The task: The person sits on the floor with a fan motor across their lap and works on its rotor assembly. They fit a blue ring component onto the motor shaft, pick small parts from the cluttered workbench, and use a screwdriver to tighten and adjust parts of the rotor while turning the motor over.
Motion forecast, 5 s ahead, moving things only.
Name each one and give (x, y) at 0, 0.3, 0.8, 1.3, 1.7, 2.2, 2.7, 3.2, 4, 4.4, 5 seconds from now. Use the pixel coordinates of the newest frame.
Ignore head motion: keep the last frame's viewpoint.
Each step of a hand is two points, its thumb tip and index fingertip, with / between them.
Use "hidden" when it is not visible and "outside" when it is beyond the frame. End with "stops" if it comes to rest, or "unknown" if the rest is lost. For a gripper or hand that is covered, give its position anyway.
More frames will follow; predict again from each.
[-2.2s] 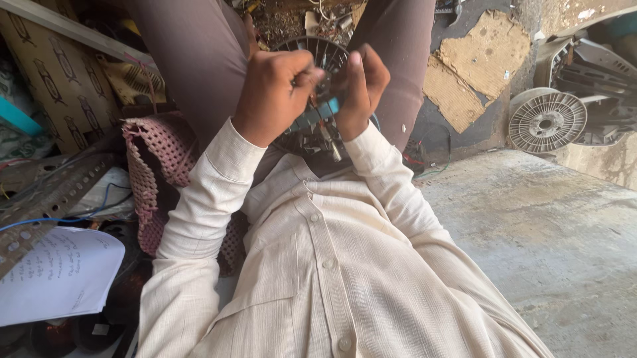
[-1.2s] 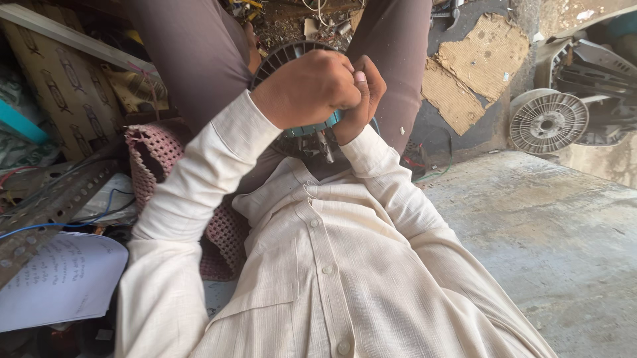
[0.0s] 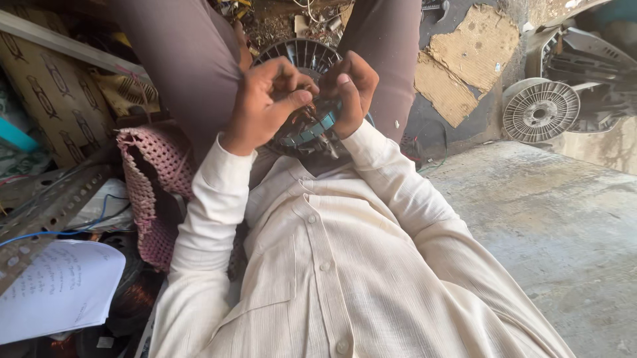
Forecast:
round metal stator with blue rim and shaft: (311, 127) (307, 117) (308, 119) (306, 121) (306, 117) (311, 115) (312, 117) (305, 120) (305, 121) (304, 119) (306, 101)
left hand: (313, 95)/(300, 92) (306, 80)/(300, 88) (304, 87)/(299, 96) (308, 90)/(308, 92) (323, 77)/(313, 81) (329, 82)/(321, 83) (336, 85)/(317, 88) (318, 81)/(299, 78) (326, 83)/(325, 71) (326, 93)/(329, 81) (296, 68)/(304, 63)
right hand: (343, 77)/(342, 85) (340, 76)/(337, 84) (332, 82)/(332, 83) (340, 84)/(340, 67) (338, 85)/(339, 74) (337, 75)/(342, 82) (344, 83)/(347, 90) (345, 75)/(342, 85) (341, 78)/(342, 84) (347, 74)/(341, 83) (307, 126)/(321, 103)

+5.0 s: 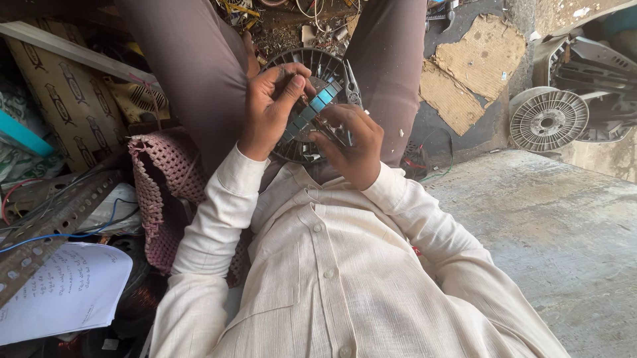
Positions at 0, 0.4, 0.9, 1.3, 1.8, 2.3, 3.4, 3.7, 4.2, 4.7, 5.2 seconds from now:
round metal stator with blue rim and shaft: (312, 109) (316, 107) (313, 102) (296, 103) (300, 105) (307, 107) (327, 102) (324, 100) (332, 97) (346, 99) (316, 113)
long-nose pliers with blue handles: (354, 95) (354, 95) (354, 95) (356, 103) (381, 98) (383, 70) (395, 112) (392, 102) (378, 98) (385, 125) (350, 161)
left hand: (302, 78)/(310, 73) (307, 82)/(318, 70) (296, 74)/(306, 69) (259, 59)/(278, 52) (276, 73)/(281, 51) (309, 116)/(295, 58) (336, 114)/(341, 67) (341, 113)/(336, 58) (355, 102)/(364, 60) (364, 145)/(337, 52) (333, 154)/(294, 109)
right hand: (312, 134)/(326, 112) (314, 127)/(323, 109) (321, 136)/(332, 106) (352, 153)/(365, 118) (394, 123)/(404, 74) (389, 108)/(389, 80) (435, 146)/(404, 106) (434, 128)/(405, 99) (430, 134)/(422, 101) (425, 171)/(405, 152) (392, 218)/(368, 184)

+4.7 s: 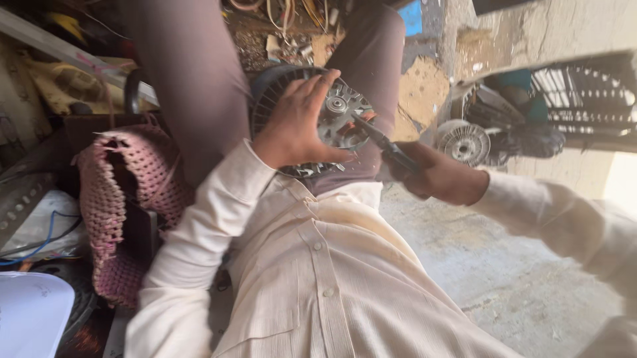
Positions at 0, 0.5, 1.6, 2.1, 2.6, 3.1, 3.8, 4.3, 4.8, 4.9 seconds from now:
round metal stator with blue rim and shaft: (338, 114) (314, 126) (315, 125) (309, 110) (301, 117) (327, 126) (340, 137) (319, 125) (284, 114) (285, 116)
long-nose pliers with blue handles: (384, 143) (349, 177) hidden (359, 99) (337, 129) (341, 136) (345, 145) stops
left hand: (351, 160)/(333, 69) (325, 167)/(294, 119) (331, 157)/(296, 117) (303, 154)/(281, 94) (280, 154)/(288, 88) (318, 166)/(303, 102) (335, 177)/(320, 109) (343, 162)/(303, 101) (249, 134)/(282, 100) (246, 137)/(286, 104)
right hand: (405, 186)/(385, 168) (381, 229)/(356, 197) (348, 5)/outside (362, 135)/(367, 88) (337, 160)/(347, 112) (329, 147)/(342, 135) (342, 162)/(373, 106) (366, 93)/(363, 86) outside (380, 35)/(365, 23)

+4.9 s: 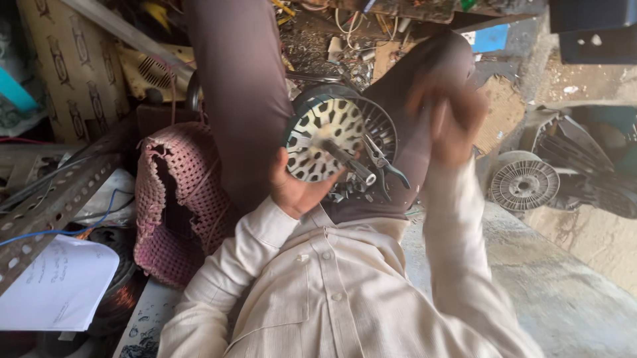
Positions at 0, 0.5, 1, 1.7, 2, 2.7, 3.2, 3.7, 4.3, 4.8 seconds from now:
round metal stator with blue rim and shaft: (322, 138) (335, 157) (345, 159) (340, 152) (339, 148) (337, 154) stops
green-handled screwdriver: hidden hidden hidden hidden hidden hidden outside outside (442, 7) hidden
thin blue-handled screwdriver: hidden hidden hidden hidden hidden hidden (363, 12) (383, 14) hidden hidden
left hand: (280, 155)/(327, 123) (351, 215)/(314, 122) (357, 215)/(313, 142) (323, 169)/(315, 140) (353, 176)/(352, 164) (348, 191)/(343, 174) (331, 95)/(325, 78) (354, 2)/outside (359, 33)/(361, 17) (354, 39)/(354, 21)
right hand: (428, 85)/(418, 64) (391, 149)/(381, 139) (394, 145)/(385, 137) (386, 165)/(392, 146) (371, 186)/(388, 161) outside (352, 34)/(364, 11) (359, 58)/(359, 57) (439, 39)/(447, 27) outside

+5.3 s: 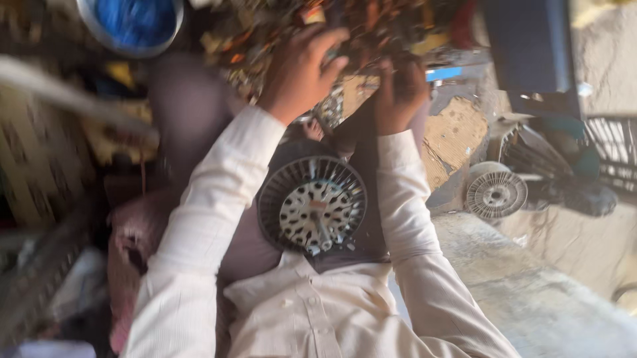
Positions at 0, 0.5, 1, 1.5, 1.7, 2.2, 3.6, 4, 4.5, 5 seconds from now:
bunch of copper wire scraps: (368, 34) (368, 34) (368, 34) (368, 34) (368, 34) (368, 34) (368, 34) (362, 36) (358, 41) (355, 45)
left hand: (342, 60)/(342, 33) (356, 58)/(350, 43) (347, 102)/(341, 89) (354, 172)/(355, 162) (351, 169)/(349, 158) (303, 118)/(303, 105) (305, 41)/(316, 54) (305, 57)/(299, 58) (317, 46)/(319, 47) (313, 35)/(324, 42)
right hand: (383, 62)/(394, 56) (396, 89)/(393, 91) (303, 111)/(305, 111) (297, 89)/(297, 88) (302, 102)/(302, 101) (307, 99)/(307, 97) (349, 89)/(367, 65) (351, 49)/(369, 25) (361, 51)/(368, 32) (369, 42)/(375, 35)

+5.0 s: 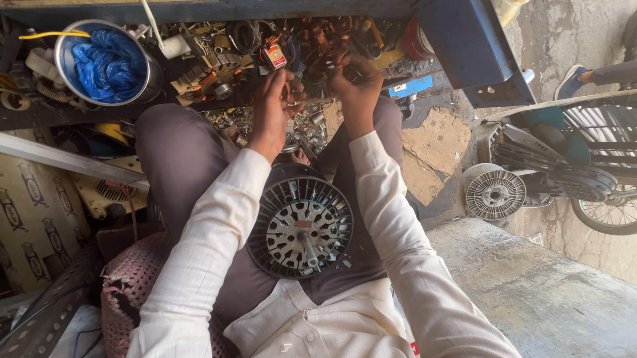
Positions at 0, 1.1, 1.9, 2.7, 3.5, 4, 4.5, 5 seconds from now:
bunch of copper wire scraps: (318, 72) (291, 75) (283, 71) (256, 63) (292, 81) (293, 83) hidden hidden
left hand: (280, 70)/(292, 75) (266, 41)/(292, 61) (259, 42)/(284, 55) (214, 32)/(250, 44) (266, 51)/(288, 61) (253, 67)/(278, 63) (280, 64)/(307, 41) (321, 84)/(316, 55)
right hand: (334, 69)/(338, 61) (330, 70)/(340, 64) (335, 82)/(335, 70) (297, 81)/(304, 61) (285, 101)/(301, 47) (288, 109)/(296, 54) (280, 87)/(283, 46) (310, 69)/(299, 61)

